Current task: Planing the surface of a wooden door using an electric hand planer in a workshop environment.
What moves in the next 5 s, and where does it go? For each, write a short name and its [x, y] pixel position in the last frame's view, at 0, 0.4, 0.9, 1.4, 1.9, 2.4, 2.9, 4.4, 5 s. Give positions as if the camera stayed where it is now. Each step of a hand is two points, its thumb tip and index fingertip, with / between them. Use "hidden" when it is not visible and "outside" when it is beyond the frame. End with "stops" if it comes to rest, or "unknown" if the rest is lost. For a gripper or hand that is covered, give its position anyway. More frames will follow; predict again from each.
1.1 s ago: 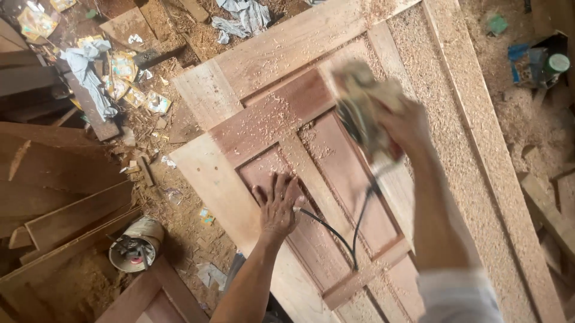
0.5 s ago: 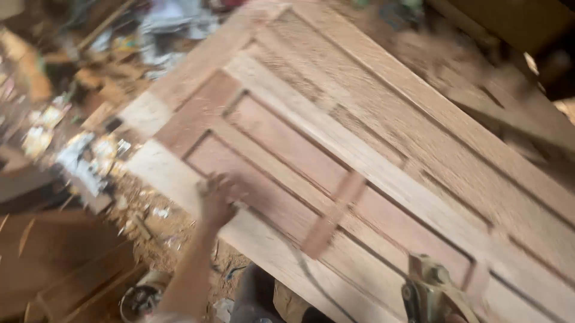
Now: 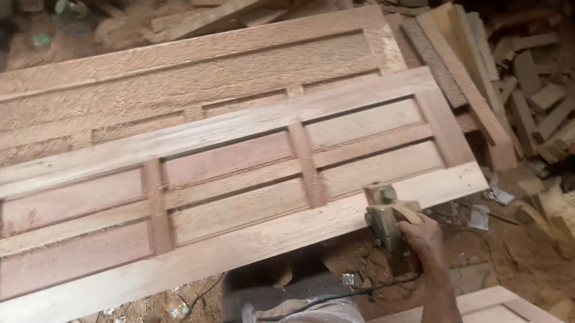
electric hand planer: [392, 229] [472, 321] outside [495, 213] [519, 94] [457, 70] [411, 80] [227, 129] [158, 142]
black power cord: [261, 273] [345, 285] [394, 281] [423, 193] [447, 157] [444, 142] [442, 138] [219, 195] [198, 205]
right hand: [399, 228]/[402, 223] [484, 318]/[485, 315] outside unknown

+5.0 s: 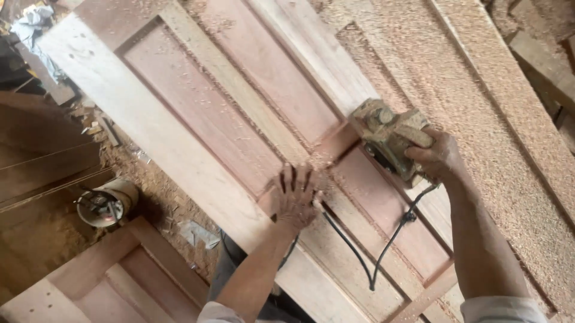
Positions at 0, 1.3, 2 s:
electric hand planer: [395, 141] outside [352, 110]
black power cord: [355, 249] [219, 107] [184, 161]
left hand: [318, 197]/[318, 172] [178, 71]/[171, 52] [178, 76]/[179, 60]
right hand: [404, 156]/[411, 148] outside [366, 119]/[367, 116]

